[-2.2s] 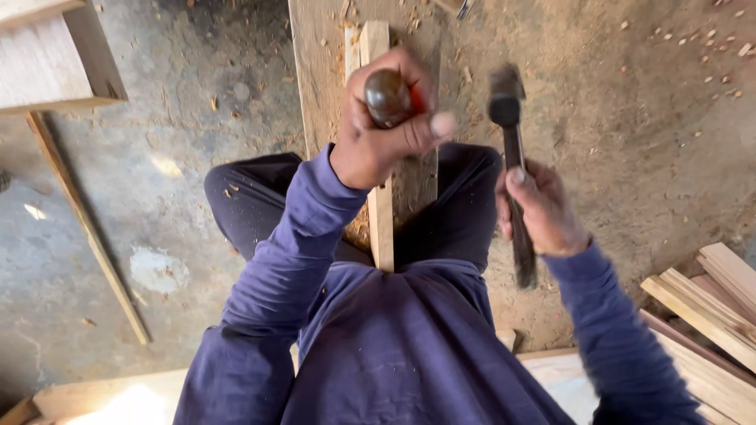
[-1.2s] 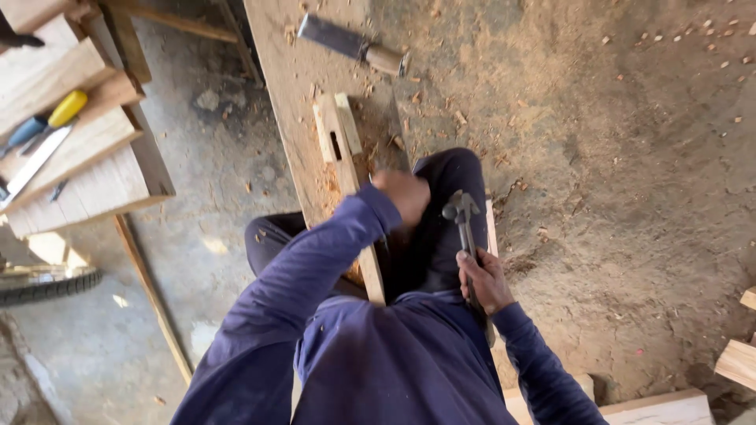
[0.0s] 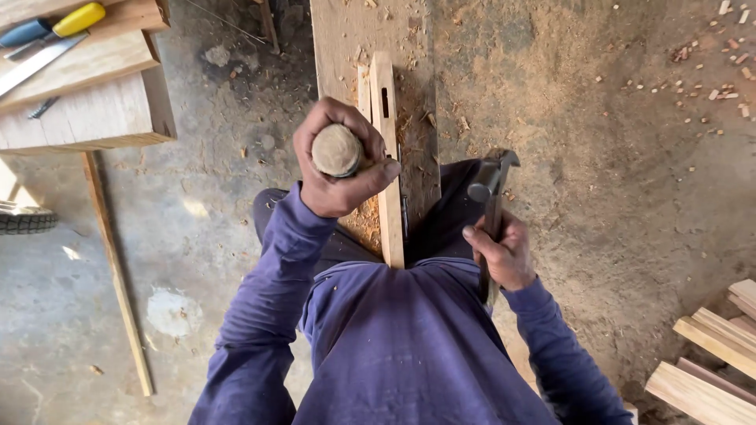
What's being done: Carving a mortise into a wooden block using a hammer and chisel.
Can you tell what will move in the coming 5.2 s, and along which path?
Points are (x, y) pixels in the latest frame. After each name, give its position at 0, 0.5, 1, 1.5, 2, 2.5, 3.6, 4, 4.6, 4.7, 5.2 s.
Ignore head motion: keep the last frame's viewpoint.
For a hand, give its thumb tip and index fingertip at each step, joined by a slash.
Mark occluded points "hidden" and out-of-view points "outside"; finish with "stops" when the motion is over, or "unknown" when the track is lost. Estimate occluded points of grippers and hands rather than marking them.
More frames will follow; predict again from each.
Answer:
claw hammer: (493, 213) (485, 210) (475, 189) (457, 167) (429, 184) (448, 203) (455, 186) (443, 192) (461, 197) (467, 199) (480, 187)
wide chisel with wooden handle: (339, 153) (357, 168) (354, 163) (339, 162) (338, 164) (357, 169) (349, 160) (344, 173) (371, 177) (375, 176) (326, 145)
left hand: (386, 169)/(356, 137) (398, 173)/(378, 158) (401, 176)/(385, 160) (403, 176)/(387, 154) (401, 192)/(391, 158) (411, 191)/(404, 158) (396, 163)/(388, 146) (402, 196)/(390, 164) (412, 185)/(401, 165) (417, 184)/(410, 159) (377, 154)/(366, 141)
right hand: (468, 230)/(477, 233) (460, 232)/(470, 234) (470, 217)/(475, 219) (458, 207)/(479, 191) (440, 218)/(477, 206) (456, 243)/(489, 228) (450, 219)/(479, 214) (456, 228)/(485, 222) (461, 233)/(491, 216) (456, 230)/(486, 213) (476, 220)/(500, 226)

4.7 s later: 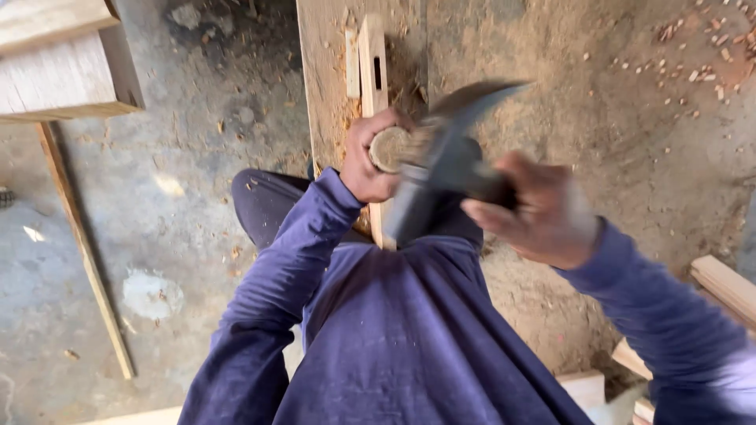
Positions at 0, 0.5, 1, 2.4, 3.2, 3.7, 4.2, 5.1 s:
claw hammer: (475, 177) (485, 165) (468, 180) (502, 206) (501, 174) (513, 176) (465, 178) (461, 163)
wide chisel with wooden handle: (389, 150) (336, 111) (366, 128) (408, 95) (415, 125) (393, 135) (373, 139) (394, 119)
left hand: (418, 163)/(410, 137) (379, 131)/(368, 116) (398, 145)/(389, 129) (448, 118)/(429, 90) (438, 144)/(436, 117) (411, 159)/(420, 118) (398, 170)/(406, 120) (424, 145)/(415, 111)
right hand: (466, 208)/(493, 192) (483, 199)/(503, 206) (465, 209)/(481, 208) (501, 222)/(484, 218) (497, 205)/(481, 194) (502, 205)/(504, 192) (458, 204)/(469, 193) (458, 192)/(476, 200)

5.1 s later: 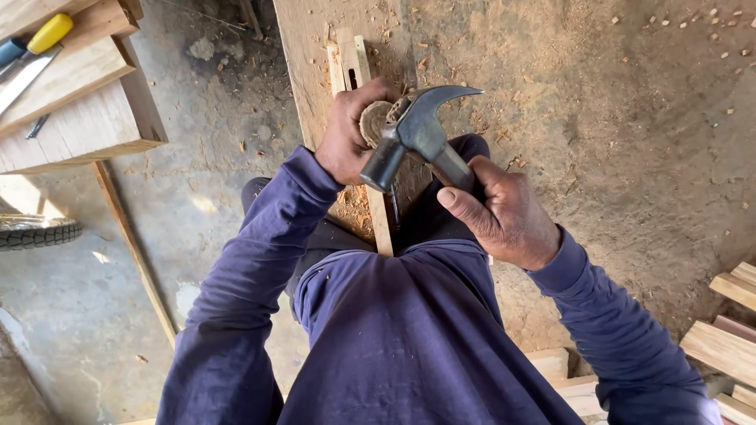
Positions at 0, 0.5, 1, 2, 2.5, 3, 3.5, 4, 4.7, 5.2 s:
claw hammer: (446, 163) (460, 149) (436, 163) (468, 186) (489, 193) (477, 184) (438, 168) (441, 183) (488, 202) (518, 255)
wide chisel with wooden handle: (376, 124) (377, 127) (375, 124) (373, 119) (383, 125) (399, 158) (371, 145) (362, 143) (391, 230) (308, 9)
left hand: (408, 147)/(397, 113) (415, 148)/(404, 115) (417, 171)/(415, 132) (392, 138)/(392, 105) (414, 139)/(402, 109) (411, 175)/(418, 133) (404, 171)/(413, 123) (391, 178)/(395, 131) (424, 278)/(435, 268) (351, 71)/(351, 55)
right hand: (443, 195)/(469, 200) (455, 182)/(479, 188) (439, 198)/(460, 185) (460, 220)/(470, 209) (480, 227)/(494, 225) (466, 214)/(482, 206) (437, 202)/(470, 198) (432, 219)/(451, 184) (481, 225)/(489, 227) (515, 255)/(504, 274)

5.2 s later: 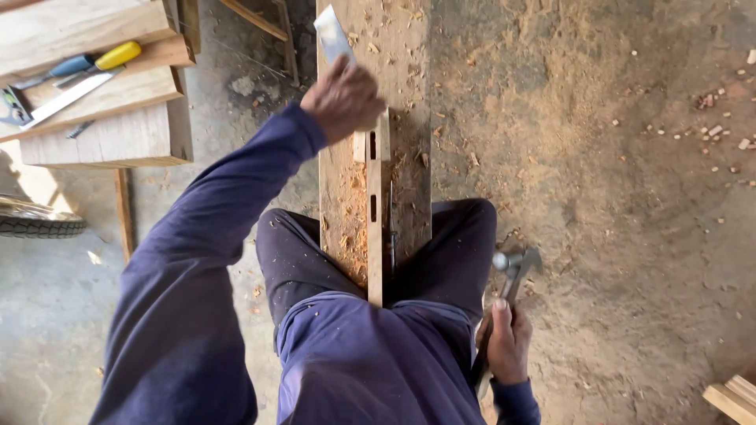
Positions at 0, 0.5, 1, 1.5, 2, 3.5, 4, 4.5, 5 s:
claw hammer: (504, 301) (507, 261) (524, 283) (546, 340) (550, 365) (447, 332) (435, 316) (467, 312) (438, 347)
narrow chisel with amber handle: (392, 246) (392, 246) (392, 246) (398, 258) (403, 271) (367, 280) (370, 270) (371, 195) (337, 294)
wide chisel with wooden handle: (343, 61) (344, 199) (331, 218) stops
left hand: (370, 116)/(372, 103) (349, 246)/(362, 242) (419, 275)/(422, 265) (406, 266)/(407, 254) (402, 312)/(424, 287) (414, 290)/(401, 279) (410, 287)/(402, 271) (427, 190)/(404, 189) (418, 304)/(392, 292)
right hand: (502, 301)/(490, 320) (501, 260)/(494, 271) (517, 282)/(505, 290) (518, 347)/(508, 338) (498, 365)/(509, 355) (426, 365)/(458, 331) (413, 349)/(436, 314) (446, 336)/(449, 316) (412, 378)/(422, 349)

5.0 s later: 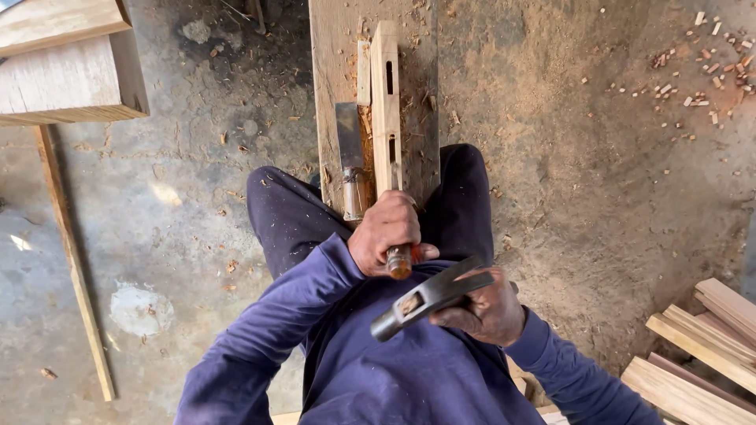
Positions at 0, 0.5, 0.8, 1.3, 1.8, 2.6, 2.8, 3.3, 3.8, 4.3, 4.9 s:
claw hammer: (455, 295) (441, 303) (440, 266) (432, 262) (481, 270) (523, 280) (537, 285) (545, 288) (504, 226) (494, 231) (537, 258)
narrow chisel with amber handle: (397, 224) (392, 221) (392, 217) (389, 215) (340, 132) (432, 197) (462, 195) (456, 190) (432, 174) (412, 215) (369, 122)
left hand: (437, 253)/(411, 242) (425, 260)/(407, 245) (423, 249)/(406, 239) (428, 229)/(406, 223) (398, 137)/(398, 96) (467, 225)/(460, 210) (493, 224)/(497, 202) (494, 217)/(492, 195) (472, 191)/(461, 172) (440, 229)/(434, 217) (409, 118)/(394, 116)
right hand: (433, 326)/(436, 299) (425, 321)/(436, 294) (417, 291)/(430, 270) (411, 288)/(421, 263) (466, 287)/(472, 289) (524, 296)/(501, 287) (542, 301)/(516, 287) (545, 304)/(523, 291) (498, 246)/(492, 246) (496, 255)/(484, 263) (563, 265)/(515, 265)

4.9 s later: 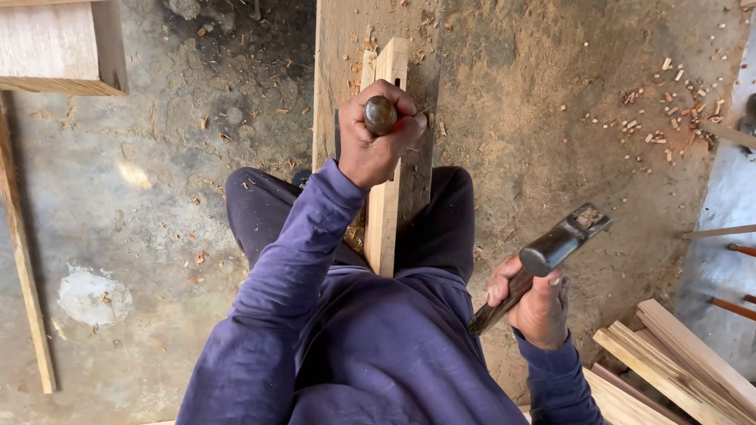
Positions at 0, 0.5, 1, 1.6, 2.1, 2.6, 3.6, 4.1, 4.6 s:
claw hammer: (532, 269) (508, 245) (464, 184) (518, 248) (517, 245) (520, 241) stops
narrow chisel with amber handle: (380, 122) (390, 136) (409, 153) (393, 61) (391, 59) (397, 76) (424, 174) (419, 63) (398, 63)
left hand: (420, 121)/(406, 118) (423, 135)/(412, 132) (437, 155)/(430, 149) (418, 47)/(412, 43) (435, 63)/(418, 65) (436, 62)/(413, 55) (435, 184)/(440, 180) (462, 59)/(435, 63) (440, 38)/(416, 47)
right hand: (559, 279)/(509, 274) (514, 267)/(491, 258) (465, 219)/(460, 215) (536, 245)/(499, 251) (538, 252)/(498, 251) (541, 247)/(500, 249) (538, 255)/(497, 254) (535, 252)/(494, 252) (540, 249)/(498, 249)

